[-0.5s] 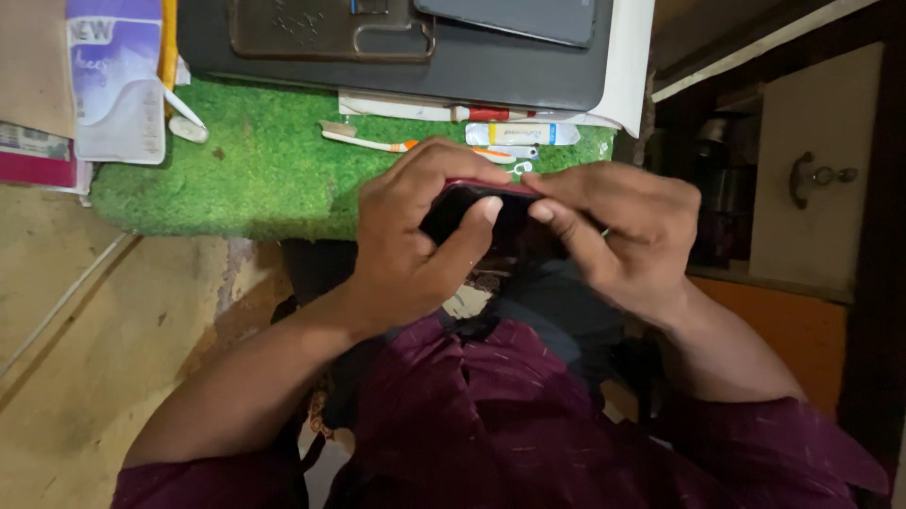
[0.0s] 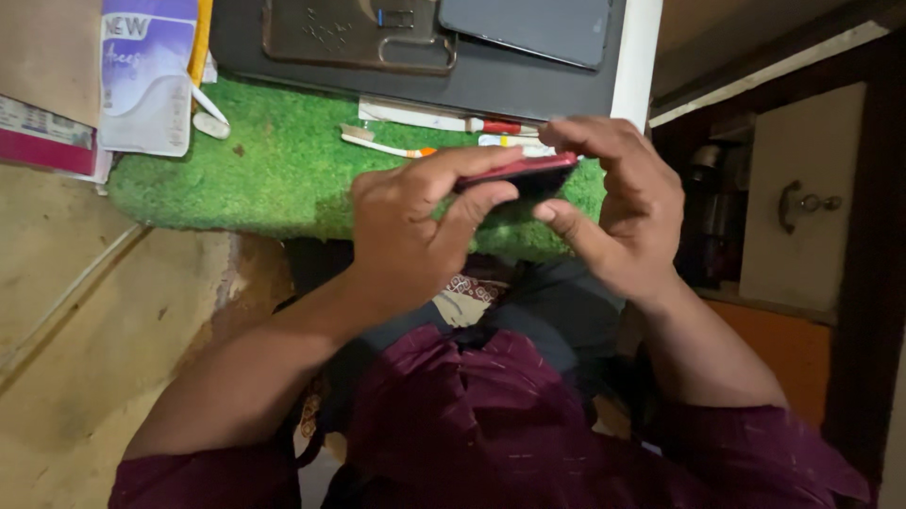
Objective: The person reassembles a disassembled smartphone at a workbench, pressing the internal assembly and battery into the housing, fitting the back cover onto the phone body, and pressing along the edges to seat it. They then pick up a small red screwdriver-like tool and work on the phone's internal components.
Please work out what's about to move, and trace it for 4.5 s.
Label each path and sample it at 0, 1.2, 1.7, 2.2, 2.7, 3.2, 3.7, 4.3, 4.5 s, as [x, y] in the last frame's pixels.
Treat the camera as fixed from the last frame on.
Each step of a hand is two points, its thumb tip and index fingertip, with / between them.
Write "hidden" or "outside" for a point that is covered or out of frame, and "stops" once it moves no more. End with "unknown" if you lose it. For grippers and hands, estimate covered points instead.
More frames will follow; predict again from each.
opened smartphone with red frame: [503, 184] [534, 215] [551, 192] [541, 178] [558, 133] [519, 194] [491, 202] [485, 197] [485, 197]
left hand: [508, 187]/[507, 149] [516, 217]/[517, 191] [498, 198]/[496, 155] [458, 196]/[467, 163] [530, 276]/[543, 245] [472, 246]/[479, 108] [441, 246]/[447, 156] [442, 210]/[411, 151] [435, 177]/[402, 142]
right hand: [549, 204]/[563, 158] [584, 205]/[591, 181] [611, 173]/[612, 159] [640, 198]/[585, 125] [566, 198]/[553, 147] [563, 177]/[535, 153] [639, 115]/[624, 116] [501, 149]/[465, 119] [511, 161]/[481, 135]

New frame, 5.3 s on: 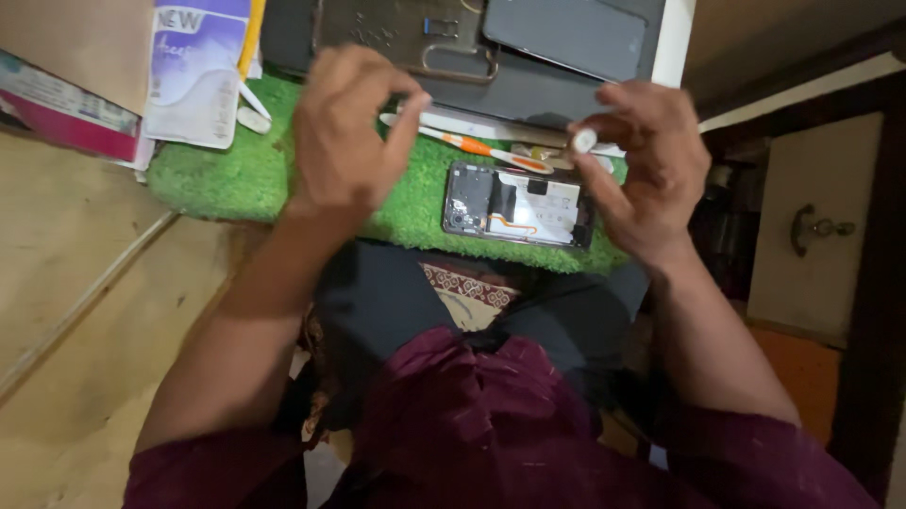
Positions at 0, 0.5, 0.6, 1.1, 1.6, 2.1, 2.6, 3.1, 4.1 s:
small red and white screwdriver: [583, 147] [607, 115] [613, 111] [547, 232] [552, 55] [448, 33] [504, 56] [511, 179] [571, 138]
translucent brown phone case holding screws: [406, 38] [438, 36] [447, 36] [434, 43] stops
left hand: [422, 105]/[403, 84] [395, 93]/[349, 30] [404, 95]/[359, 30] [499, 218]/[531, 206] [405, 115]/[368, 141] [405, 168]/[395, 131] [448, 230]/[441, 166] [455, 243]/[450, 160] [447, 252]/[467, 163]
right hand: [574, 140]/[600, 104] [612, 108]/[628, 85] [613, 111]/[626, 82] [530, 229]/[528, 184] [529, 79]/[529, 53] [446, 40]/[442, 17] [486, 75]/[500, 59] [522, 185]/[505, 168] [543, 141]/[532, 115]

